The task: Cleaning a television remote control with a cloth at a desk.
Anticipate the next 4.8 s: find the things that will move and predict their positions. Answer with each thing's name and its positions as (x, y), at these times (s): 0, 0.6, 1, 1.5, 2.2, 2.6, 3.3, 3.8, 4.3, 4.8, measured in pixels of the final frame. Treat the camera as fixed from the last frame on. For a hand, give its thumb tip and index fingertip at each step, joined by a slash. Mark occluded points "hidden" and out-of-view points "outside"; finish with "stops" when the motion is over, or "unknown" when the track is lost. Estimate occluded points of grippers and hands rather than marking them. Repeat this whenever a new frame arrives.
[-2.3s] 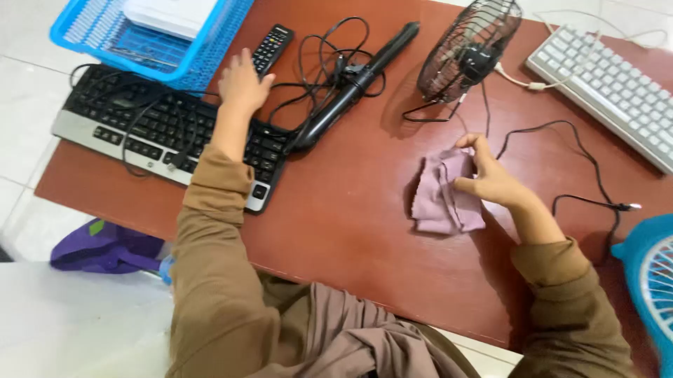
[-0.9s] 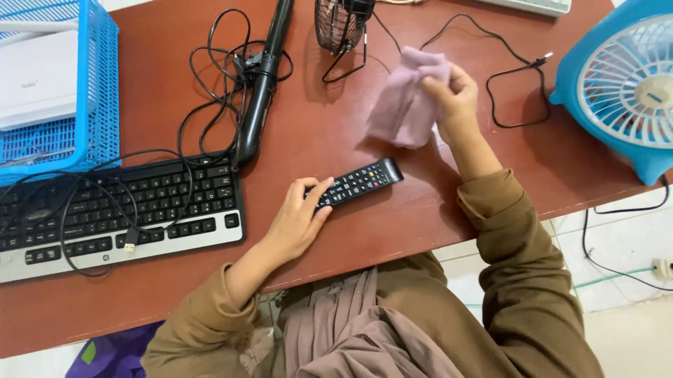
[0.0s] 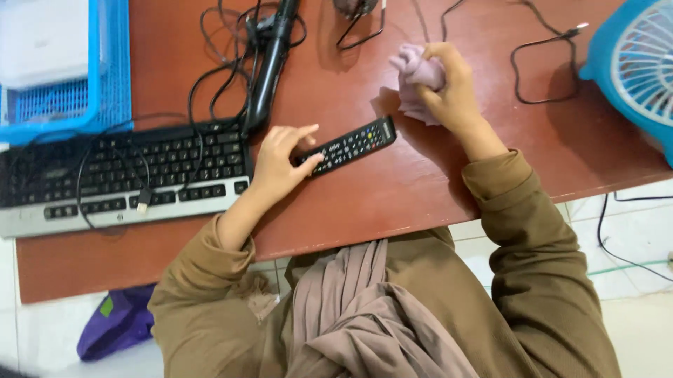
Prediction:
black TV remote control: (343, 149) (328, 139) (328, 139) (328, 139) (328, 139) (328, 139) (328, 139) (323, 128) (323, 134) (353, 106)
pink cleaning cloth: (421, 84) (411, 118) (434, 117) (447, 122) (447, 122) (447, 122) (447, 122) (407, 112) (341, 130) (425, 76)
left hand: (321, 158)/(316, 126) (290, 259)/(295, 187) (276, 241)/(310, 202) (282, 247)/(314, 204) (298, 239)/(319, 206) (306, 228)/(322, 200) (292, 200)/(309, 174) (312, 159)/(299, 122) (319, 162)/(303, 132) (323, 174)/(324, 125)
right hand: (419, 79)/(429, 55) (398, 140)/(374, 113) (416, 139)/(433, 82) (558, 190)/(606, 204) (563, 194)/(553, 166) (553, 185)/(552, 154) (558, 187)/(573, 207) (397, 114)/(400, 78) (344, 142)/(319, 131) (423, 79)/(422, 53)

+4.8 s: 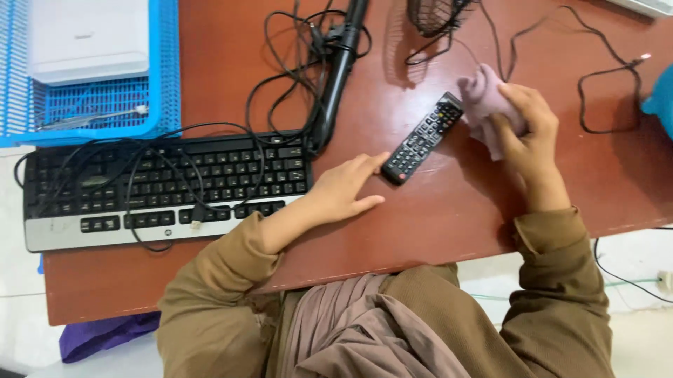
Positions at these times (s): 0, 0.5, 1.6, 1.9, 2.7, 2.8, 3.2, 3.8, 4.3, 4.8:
black TV remote control: (423, 138) (429, 144) (434, 143) (430, 147) (438, 135) (440, 137) (435, 132) (436, 124) (437, 128) (426, 128)
pink cleaning cloth: (490, 107) (625, 94) (513, 128) (547, 112) (483, 103) (478, 104) (438, 129) (422, 164) (478, 104) (460, 121)
left hand: (378, 202)/(386, 152) (386, 209)/(389, 168) (417, 191)/(394, 154) (405, 195)/(418, 165) (413, 183)/(425, 151) (414, 182)/(426, 151) (417, 184)/(418, 151) (406, 177)/(394, 131) (412, 178)/(402, 137) (410, 178)/(396, 138)
right hand: (494, 114)/(501, 89) (654, 77)/(632, 78) (513, 132)/(523, 102) (547, 114)/(562, 98) (489, 104)/(496, 72) (482, 111)/(481, 82) (453, 140)/(431, 124) (443, 170)/(419, 160) (493, 115)/(480, 88) (470, 129)/(456, 107)

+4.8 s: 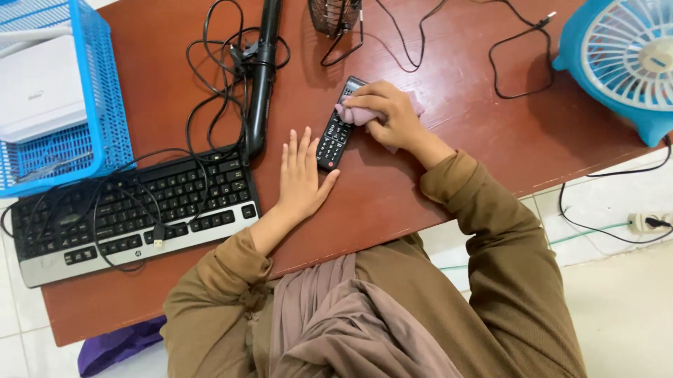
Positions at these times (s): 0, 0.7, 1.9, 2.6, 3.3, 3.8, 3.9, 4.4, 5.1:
pink cleaning cloth: (370, 112) (373, 110) (381, 103) (379, 114) (381, 109) (377, 117) (377, 117) (380, 120) (393, 81)
left hand: (336, 172)/(314, 138) (336, 172)/(314, 139) (336, 174)/(314, 140) (336, 173)/(314, 140) (336, 173)/(314, 138) (341, 177)/(314, 137) (366, 234)/(361, 189) (480, 374)/(506, 361) (369, 246)/(381, 218)
right hand: (372, 118)/(349, 101) (379, 107)/(358, 88) (373, 112)/(370, 89) (367, 127)/(361, 105) (366, 112)/(366, 91) (361, 126)/(356, 105) (362, 125)/(357, 104) (362, 128)/(357, 106) (380, 82)/(389, 58)

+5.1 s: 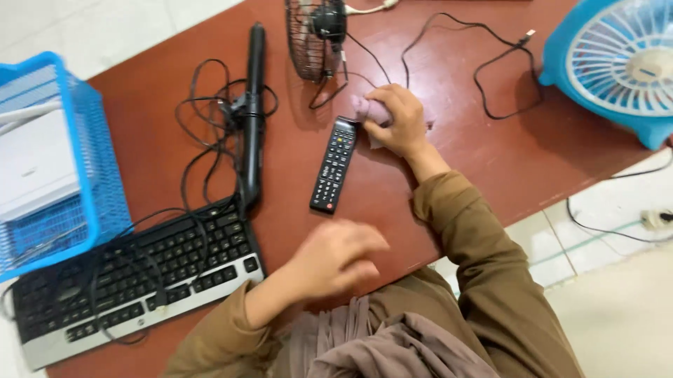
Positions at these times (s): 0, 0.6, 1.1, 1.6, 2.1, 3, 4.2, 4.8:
black TV remote control: (334, 165) (336, 178) (331, 179) (326, 180) (322, 181) (330, 200) (329, 185) (330, 175)
pink cleaning cloth: (379, 113) (342, 144) (335, 155) (337, 156) (336, 161) (331, 162) (341, 191) (358, 154)
left hand: (375, 275)/(383, 244) (335, 226)/(329, 189) (337, 226)/(333, 196) (334, 231)/(329, 192) (331, 225)/(322, 194) (342, 250)/(335, 219) (342, 240)/(316, 193) (331, 223)/(313, 188)
right hand: (368, 116)/(371, 95) (333, 161)/(319, 140) (327, 175)/(312, 153) (326, 177)/(313, 156) (328, 179)/(314, 158) (328, 177)/(315, 156) (331, 212)/(318, 194) (342, 162)/(335, 144)

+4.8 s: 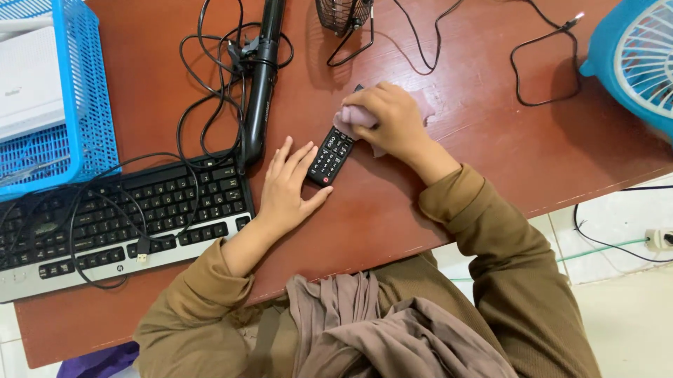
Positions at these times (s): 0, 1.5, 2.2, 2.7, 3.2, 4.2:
pink cleaning cloth: (373, 119) (381, 126) (413, 105) (411, 116) (402, 94) (418, 98)
right hand: (353, 124)/(350, 102) (355, 134)/(354, 119) (398, 104)/(387, 85) (380, 109)/(373, 95) (373, 108)/(368, 92) (384, 103)/(377, 95)

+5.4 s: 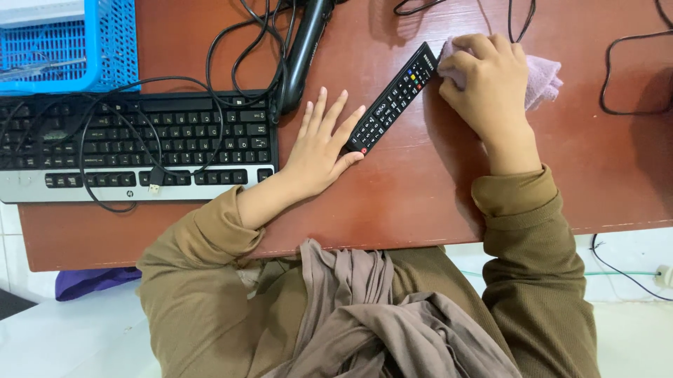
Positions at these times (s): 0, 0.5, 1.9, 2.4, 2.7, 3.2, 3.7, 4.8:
pink cleaning cloth: (498, 73) (479, 74) (479, 88) (479, 87) (492, 72) (592, 47) (518, 101) (489, 89)
left hand: (362, 159)/(362, 109) (362, 159)/(361, 111) (360, 157)/(355, 108) (359, 158)/(354, 109) (359, 158)/(354, 109) (359, 159)/(353, 111) (359, 158)/(353, 108) (352, 147)/(350, 105)
right hand: (452, 81)/(450, 75) (440, 75)/(437, 65) (507, 31)/(501, 17) (464, 69)/(497, 34) (521, 31)/(511, 28) (661, 52)/(620, 17) (473, 139)/(478, 96) (438, 82)/(443, 80)

